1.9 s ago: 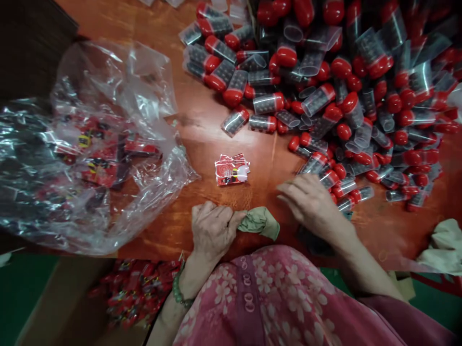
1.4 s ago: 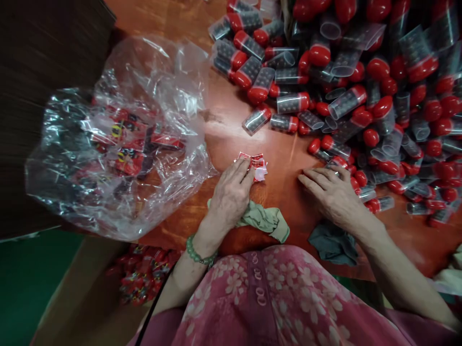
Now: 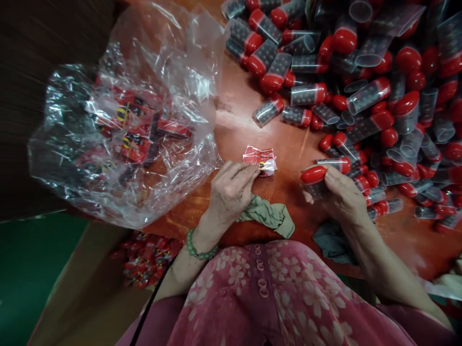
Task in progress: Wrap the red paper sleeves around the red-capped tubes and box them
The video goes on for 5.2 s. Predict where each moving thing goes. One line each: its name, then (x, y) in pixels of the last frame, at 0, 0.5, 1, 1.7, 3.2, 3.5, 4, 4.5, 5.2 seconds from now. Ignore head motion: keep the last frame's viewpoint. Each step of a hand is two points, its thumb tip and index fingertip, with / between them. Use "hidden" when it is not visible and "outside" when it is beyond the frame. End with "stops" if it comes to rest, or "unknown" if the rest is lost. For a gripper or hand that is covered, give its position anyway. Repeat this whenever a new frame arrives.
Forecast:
red-capped clear tube: (315, 182) (305, 185) (290, 196) (290, 202) (293, 200) (302, 195) (296, 202) (288, 207) (288, 194)
red printed sleeve: (263, 165) (264, 185) (264, 199) (262, 202) (264, 206) (273, 207) (265, 205) (271, 207) (271, 185)
left hand: (256, 173)/(260, 170) (272, 191)/(266, 192) (275, 203)/(268, 202) (277, 209)/(270, 206) (274, 212)/(271, 217) (279, 214)/(272, 211) (278, 214)/(274, 210) (278, 214)/(274, 212) (276, 209)/(278, 185)
right hand: (324, 175)/(304, 177) (301, 194)/(288, 179) (293, 203)/(273, 190) (289, 209)/(271, 204) (289, 210)/(272, 206) (299, 203)/(282, 195) (294, 214)/(274, 208) (285, 216)/(273, 216) (290, 193)/(283, 195)

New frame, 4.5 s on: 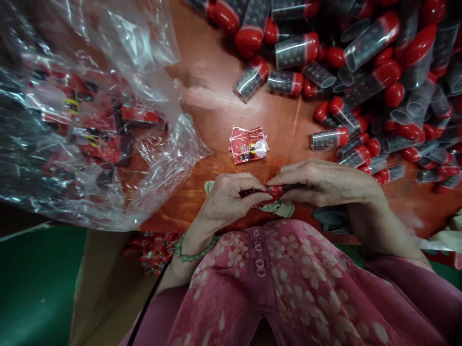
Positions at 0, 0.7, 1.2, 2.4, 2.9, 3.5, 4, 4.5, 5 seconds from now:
red-capped clear tube: (284, 189) (281, 176) (275, 182) (271, 163) (264, 161) (264, 157) (264, 155) (266, 162) (262, 159)
red printed sleeve: (263, 192) (258, 168) (257, 161) (251, 140) (241, 138) (243, 134) (241, 134) (240, 141) (240, 140)
left hand: (273, 197)/(269, 196) (268, 195)/(270, 167) (272, 179)/(271, 169) (269, 153)/(273, 157) (251, 144)/(263, 146) (247, 142)/(264, 151) (253, 147)/(257, 162) (261, 148)/(267, 153) (263, 148)/(267, 147)
right hand: (280, 199)/(268, 200) (281, 175)/(276, 178) (281, 173)/(280, 171) (272, 170)/(267, 160) (265, 169)/(260, 148) (262, 167)/(260, 150) (264, 164)/(260, 144) (263, 166)/(264, 153) (269, 167)/(265, 158)

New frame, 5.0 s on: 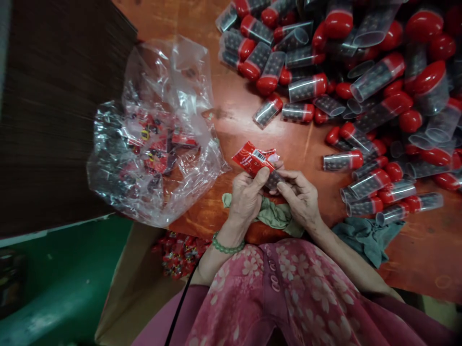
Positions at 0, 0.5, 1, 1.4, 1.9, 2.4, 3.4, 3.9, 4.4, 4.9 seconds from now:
red-capped clear tube: (271, 177) (274, 182) (265, 186) (263, 181) (266, 181) (267, 187) hidden hidden hidden hidden
red-capped clear tube: (342, 161) (342, 161) (342, 161) (342, 161) (342, 161) (342, 161) (342, 161) (336, 160) (315, 170) (306, 171)
red printed sleeve: (253, 161) (254, 174) (249, 173) (251, 171) (263, 178) (265, 186) hidden hidden hidden hidden
light green cloth: (274, 214) (274, 214) (274, 214) (274, 214) (274, 214) (274, 214) (249, 212) (278, 226) (268, 218) (268, 218)
left hand: (271, 169)/(276, 167) (274, 176)/(284, 171) (266, 176)/(272, 171) (266, 181)/(277, 168) (271, 187)/(278, 174) (267, 195)/(284, 182) unknown
right hand: (277, 184)/(276, 176) (280, 187)/(283, 182) (275, 191)/(276, 186) (275, 187)/(278, 183) (278, 190)/(280, 181) (280, 196)/(287, 193) (265, 218)/(264, 218) (313, 178)/(317, 166) (289, 202)/(300, 191) (303, 180)/(310, 185)

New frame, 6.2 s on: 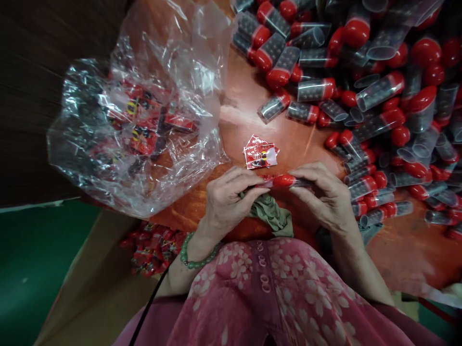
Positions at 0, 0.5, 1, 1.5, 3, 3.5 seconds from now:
red-capped clear tube: (290, 182) (283, 196) (279, 198) (292, 191) (275, 182) (267, 176)
red printed sleeve: (263, 184) (265, 196) (261, 197) (269, 195) (252, 157) (244, 151)
left hand: (270, 188)/(266, 184) (274, 198)/(271, 196) (275, 200)/(274, 201) (284, 200)/(272, 207) (264, 171)/(269, 177) (260, 162)/(266, 165)
right hand: (292, 187)/(286, 176) (286, 201)/(273, 194) (283, 202)/(272, 196) (282, 192)/(279, 184) (272, 187)/(270, 175) (266, 185)/(263, 173)

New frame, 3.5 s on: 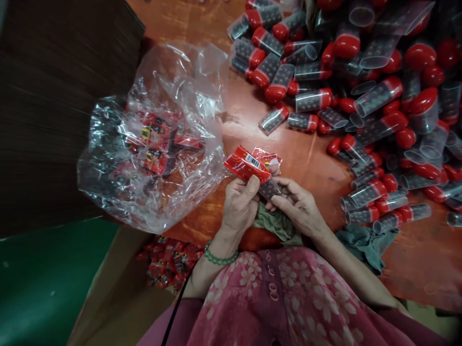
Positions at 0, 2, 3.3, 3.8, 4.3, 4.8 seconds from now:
red-capped clear tube: (341, 153) (341, 153) (335, 157) (303, 178) (310, 187) (293, 201)
red printed sleeve: (269, 163) (269, 163) (270, 168) (271, 179) (276, 189) (271, 202)
right hand: (271, 197)/(267, 184) (273, 178)/(268, 169) (350, 155)/(349, 146) (311, 187)/(299, 179) (318, 194)/(302, 184) (298, 206)/(288, 200)

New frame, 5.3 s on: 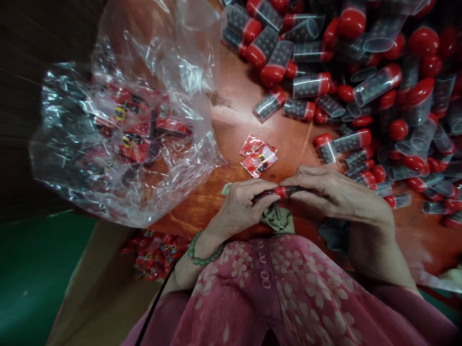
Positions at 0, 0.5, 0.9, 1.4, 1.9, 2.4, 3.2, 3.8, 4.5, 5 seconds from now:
red-capped clear tube: (287, 192) (281, 187) (283, 191) (291, 192) (284, 193) (285, 188) (306, 197) (287, 196) (95, 311) hidden
red printed sleeve: (267, 194) (270, 189) (270, 192) (264, 180) (251, 173) (250, 163) (284, 176) (282, 191) (104, 294) hidden
left hand: (282, 198)/(281, 192) (280, 191)/(279, 186) (280, 191)/(276, 194) (270, 200)/(273, 184) (275, 187)/(275, 184) (287, 186)/(284, 175) (311, 201)/(302, 190) (295, 205)/(307, 202) (136, 285)/(142, 269) (256, 193)/(263, 174)
right hand: (291, 196)/(277, 193) (286, 193)/(273, 185) (285, 196)/(272, 184) (290, 193)/(279, 178) (281, 202)/(277, 181) (282, 198)/(276, 178) (304, 207)/(305, 189) (288, 213)/(304, 200) (268, 177)/(263, 162) (264, 172)/(261, 169)

